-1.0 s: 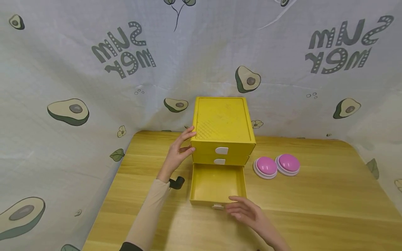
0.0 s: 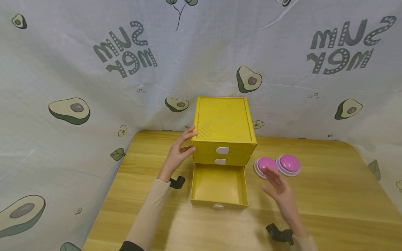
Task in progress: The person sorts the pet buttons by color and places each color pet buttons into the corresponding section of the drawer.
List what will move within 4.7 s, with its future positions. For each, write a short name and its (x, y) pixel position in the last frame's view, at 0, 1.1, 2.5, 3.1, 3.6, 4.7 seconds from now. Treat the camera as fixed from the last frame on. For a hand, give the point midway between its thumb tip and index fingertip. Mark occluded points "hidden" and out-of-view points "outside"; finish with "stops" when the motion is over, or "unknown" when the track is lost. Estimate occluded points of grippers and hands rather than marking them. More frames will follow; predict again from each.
pink pet button: (266, 166) (266, 166) (263, 164) (271, 169) (272, 172) (226, 179)
right hand: (273, 178) (278, 167) (275, 163) (283, 167) (285, 170) (236, 179)

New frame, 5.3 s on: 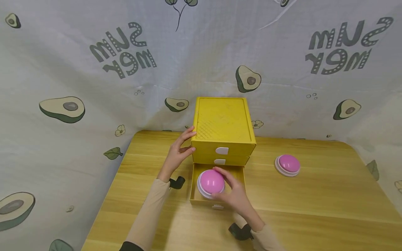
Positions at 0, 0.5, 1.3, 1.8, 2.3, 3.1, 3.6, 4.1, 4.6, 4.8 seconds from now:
right hand: (219, 182) (214, 185) (215, 185) (219, 182) (239, 178) (270, 171) (282, 166) (291, 162) (297, 161) (298, 161)

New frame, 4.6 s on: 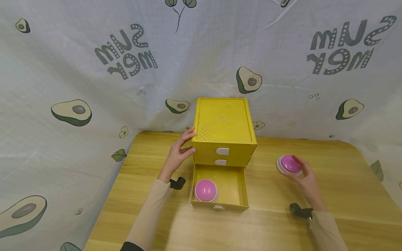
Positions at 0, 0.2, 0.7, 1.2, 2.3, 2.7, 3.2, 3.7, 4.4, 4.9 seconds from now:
pink pet button: (290, 165) (290, 165) (290, 165) (290, 165) (281, 166) (265, 173) (243, 182) (235, 183) (232, 187) (232, 190)
right hand: (299, 164) (300, 163) (301, 162) (301, 161) (292, 164) (277, 171) (252, 180) (242, 182) (239, 186) (238, 188)

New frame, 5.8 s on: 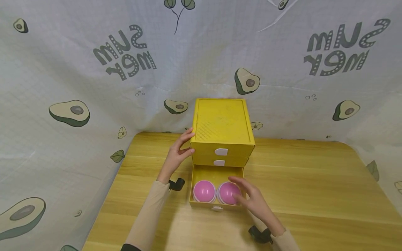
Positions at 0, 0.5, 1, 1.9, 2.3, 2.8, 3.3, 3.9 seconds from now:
yellow drawer with white handle: (217, 188) (217, 188) (217, 188) (217, 188) (217, 187) (217, 179) (217, 174) (217, 170)
right hand: (239, 188) (241, 191) (232, 217) (228, 218) (228, 215) (226, 199) (226, 186) (225, 178)

